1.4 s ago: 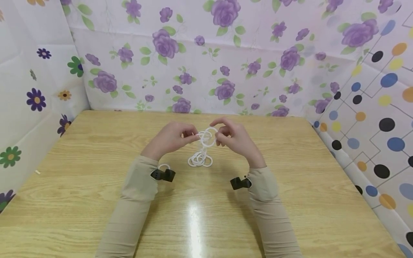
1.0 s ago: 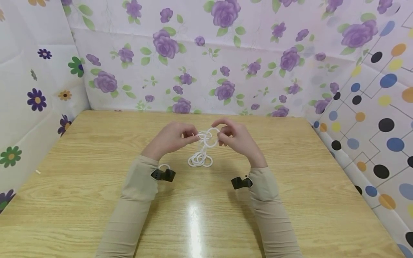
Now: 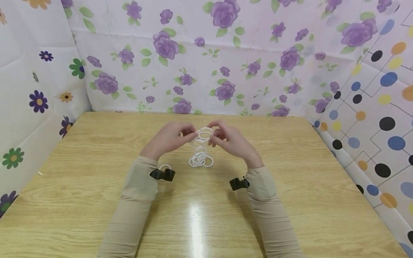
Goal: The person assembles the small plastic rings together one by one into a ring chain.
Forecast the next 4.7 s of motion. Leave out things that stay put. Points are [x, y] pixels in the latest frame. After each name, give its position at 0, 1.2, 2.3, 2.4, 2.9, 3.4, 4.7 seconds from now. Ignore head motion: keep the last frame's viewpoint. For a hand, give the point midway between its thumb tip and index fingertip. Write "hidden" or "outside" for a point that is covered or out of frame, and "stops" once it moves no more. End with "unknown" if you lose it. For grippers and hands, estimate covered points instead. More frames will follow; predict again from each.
white plastic ring chain: [201, 155] [195, 152] [191, 148] [199, 161] [198, 156] stops
white plastic ring: [205, 133] [191, 133] [190, 136] [191, 136] [194, 137] [196, 137] hidden
white plastic ring: [165, 169] [161, 177] [180, 164] [186, 153] [199, 136] [202, 135] [199, 137]
left hand: [195, 136] [183, 132] [182, 134] [183, 135] [186, 137] [189, 137] [191, 137]
right hand: [207, 133] [158, 172] [183, 164] [188, 154] [202, 139] stops

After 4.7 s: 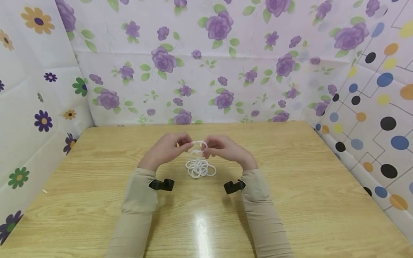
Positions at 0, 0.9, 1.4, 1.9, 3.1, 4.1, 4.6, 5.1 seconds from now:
white plastic ring: hidden hidden [209, 152] [205, 140] [204, 148] [203, 146] [197, 142] [194, 134]
left hand: [191, 146] [187, 146] [189, 148] [189, 149] [192, 153] [193, 151] [195, 143] [192, 133]
right hand: [201, 149] [201, 146] [206, 151] [205, 140] [201, 144] [202, 145] [193, 148] [196, 144]

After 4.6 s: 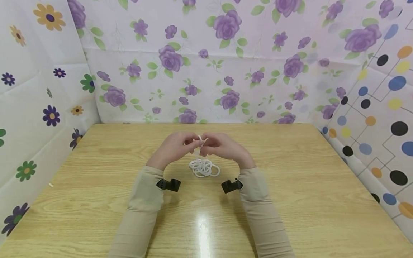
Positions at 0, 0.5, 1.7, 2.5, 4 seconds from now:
white plastic ring chain: [204, 165] [203, 162] [198, 151] [202, 135] [201, 155]
white plastic ring: [202, 142] [199, 133] [155, 106] [145, 111] [155, 134]
left hand: [200, 143] [197, 132] [150, 108] [139, 109] [153, 131]
right hand: [198, 147] [201, 143] [237, 159] [254, 137] [250, 160]

